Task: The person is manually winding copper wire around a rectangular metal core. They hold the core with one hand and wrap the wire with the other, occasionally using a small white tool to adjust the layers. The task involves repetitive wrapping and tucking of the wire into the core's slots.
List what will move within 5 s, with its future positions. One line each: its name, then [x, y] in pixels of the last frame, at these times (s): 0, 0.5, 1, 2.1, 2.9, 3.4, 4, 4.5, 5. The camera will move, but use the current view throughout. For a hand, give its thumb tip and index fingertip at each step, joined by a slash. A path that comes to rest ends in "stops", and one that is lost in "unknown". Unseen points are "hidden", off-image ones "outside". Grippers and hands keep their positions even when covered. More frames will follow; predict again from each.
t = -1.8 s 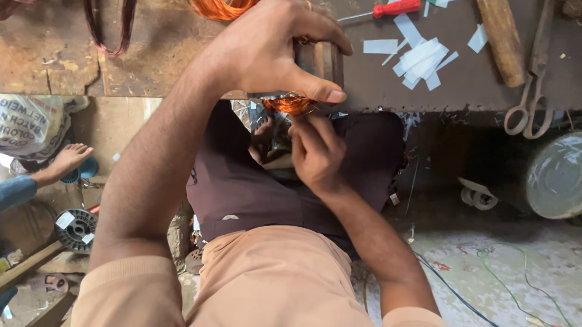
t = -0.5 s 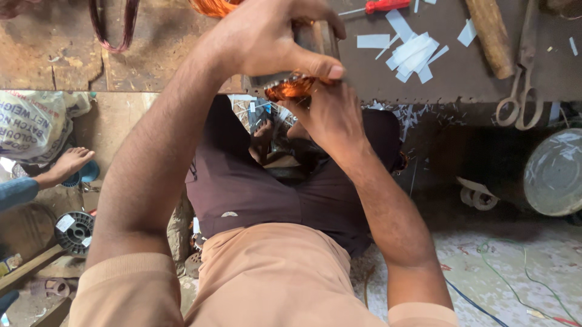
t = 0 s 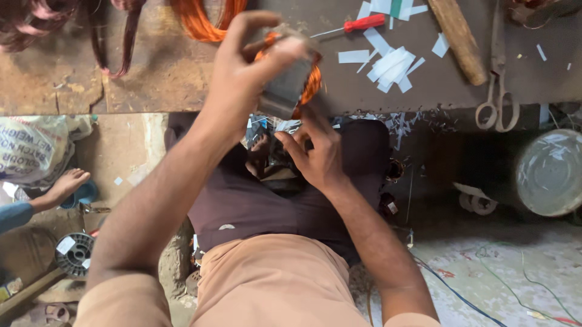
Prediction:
metal stator core with copper windings: [287, 74] [282, 89] [288, 78] [288, 113] [280, 62] [296, 70] [294, 69] [294, 65] [297, 54]
red-handled screwdriver: [350, 26] [350, 26] [350, 26] [350, 26] [327, 147] [298, 137] [285, 121] [281, 115] [289, 110]
left hand: [294, 59]/[275, 18] [276, 125]/[257, 91] [223, 81]/[223, 13] [290, 127]/[269, 74] [292, 89]/[253, 23] [316, 77]/[284, 31] [305, 73]/[283, 25] [304, 58]/[300, 12] [291, 43]/[291, 26]
right hand: [282, 132]/[296, 100] [287, 127]/[304, 102] [385, 88]/[381, 47] [338, 60]/[335, 44] [332, 151]/[330, 137] [302, 149]/[299, 131] [287, 127]/[289, 111] [244, 164]/[266, 152] [245, 148]/[281, 156]

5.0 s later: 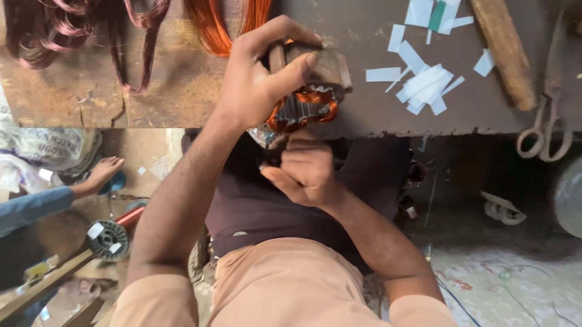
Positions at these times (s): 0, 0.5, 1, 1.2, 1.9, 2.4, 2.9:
metal stator core with copper windings: [311, 80] [316, 86] [326, 86] [325, 83] [328, 85] [332, 84] [312, 77]
red-handled screwdriver: [300, 136] [321, 163] [321, 168] [317, 165] hidden hidden [312, 155]
left hand: [305, 71]/[306, 51] [322, 73]/[318, 50] [340, 84]/[331, 57] [341, 85]/[331, 58] [343, 96]/[337, 70] [347, 97]/[344, 66] [329, 68]/[323, 44]
right hand: [254, 177]/[290, 184] [285, 219]/[322, 219] [282, 221]/[322, 225] [276, 214]/[315, 219] [266, 199]/[291, 179] [264, 186]/[295, 189] [275, 209]/[312, 212]

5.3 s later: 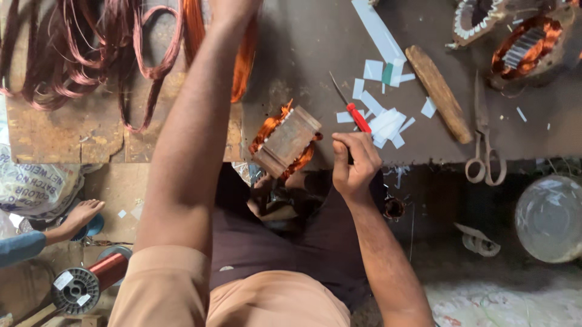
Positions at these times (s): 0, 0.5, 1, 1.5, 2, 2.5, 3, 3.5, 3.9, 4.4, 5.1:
orange copper wire coil: hidden [193, 99] [284, 224] [300, 218] [315, 224] [297, 266] [309, 205] [309, 208] [306, 196] [324, 212] [348, 196]
right hand: [334, 135]/[336, 132] [347, 135]/[342, 131] [310, 215]/[300, 204] [323, 227]/[323, 215] [425, 251]/[409, 245] [376, 234]/[371, 246] [384, 218]/[371, 210] [285, 230]/[290, 214] [297, 224]/[298, 214] [324, 235]/[328, 227] [332, 200]/[340, 197]

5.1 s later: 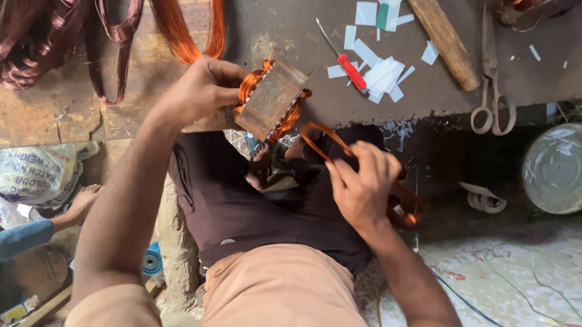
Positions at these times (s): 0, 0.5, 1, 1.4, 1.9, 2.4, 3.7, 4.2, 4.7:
metal stator core with copper windings: [271, 100] [268, 95] [265, 95] [265, 95] [267, 92] [267, 92] [273, 87] stops
orange copper wire coil: [346, 159] [354, 130] [310, 102] [307, 98] [307, 99] [311, 101] [317, 112] stops
small white insulation strip: hidden hidden hidden hidden hidden hidden [383, 89] [392, 114] [335, 163]
left hand: [251, 95]/[260, 86] [259, 84]/[261, 77] [256, 83]/[246, 78] [253, 79]/[249, 70] [254, 79]/[246, 73] [252, 75]/[247, 68] [216, 84]/[204, 66] [283, 157]/[285, 149] [327, 164]/[331, 152]
right hand: [329, 164]/[337, 161] [298, 112]/[302, 105] [298, 111]/[301, 103] [296, 108]/[300, 102] [297, 110]/[300, 105] [305, 121]/[304, 110] [363, 110]/[376, 83] [397, 125]/[407, 114] [337, 172]/[345, 157]

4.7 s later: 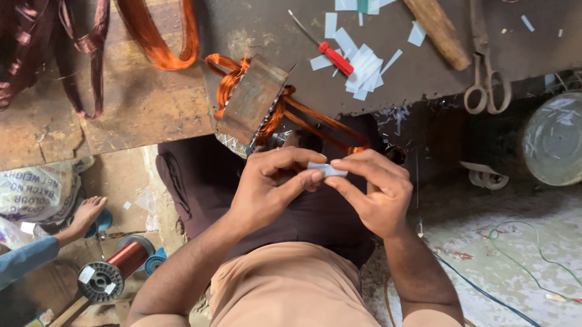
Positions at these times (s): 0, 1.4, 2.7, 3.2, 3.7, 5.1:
metal stator core with copper windings: [253, 100] [258, 104] [249, 102] [257, 102] [278, 98] [269, 93]
orange copper wire coil: [303, 116] [308, 105] [306, 105] [306, 111] [297, 121] [306, 130]
left hand: [319, 174]/[322, 159] [241, 81]/[237, 72] [238, 80]/[236, 75] [235, 78]/[228, 49] [102, 45]/[109, 41] [230, 91]/[244, 83]
right hand: [331, 178]/[338, 163] [293, 118]/[295, 112] [292, 129]/[281, 113] [286, 148]/[290, 128] [291, 115]/[286, 116] [307, 117]/[308, 108]

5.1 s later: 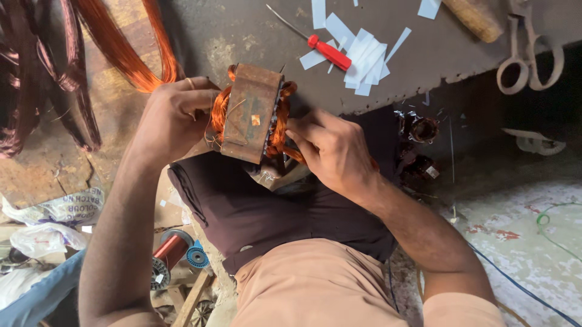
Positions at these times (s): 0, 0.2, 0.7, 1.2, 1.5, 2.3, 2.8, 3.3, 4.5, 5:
orange copper wire coil: [293, 149] [291, 150] [291, 153] [288, 167] [292, 161] [289, 160] [289, 160] [289, 160] [289, 160] [297, 169]
small white insulation strip: hidden hidden hidden hidden hidden [380, 74] [320, 166] [308, 186] [292, 138] hidden
left hand: [212, 115]/[224, 105] [216, 114]/[229, 103] [229, 115]/[232, 95] [226, 100]/[239, 85] [223, 101]/[237, 83] [216, 97]/[216, 80] [292, 191]/[286, 162] [296, 196]/[291, 182] [220, 90]/[218, 82] [236, 110]/[237, 90]
right hand: [293, 134]/[291, 125] [291, 134]/[291, 126] [291, 134]/[290, 124] [290, 150]/[286, 140] [312, 156]/[306, 141] [362, 116]/[377, 82] [342, 165]/[340, 150] [310, 191]/[313, 183] [287, 142]/[293, 133] [288, 138]/[294, 132]

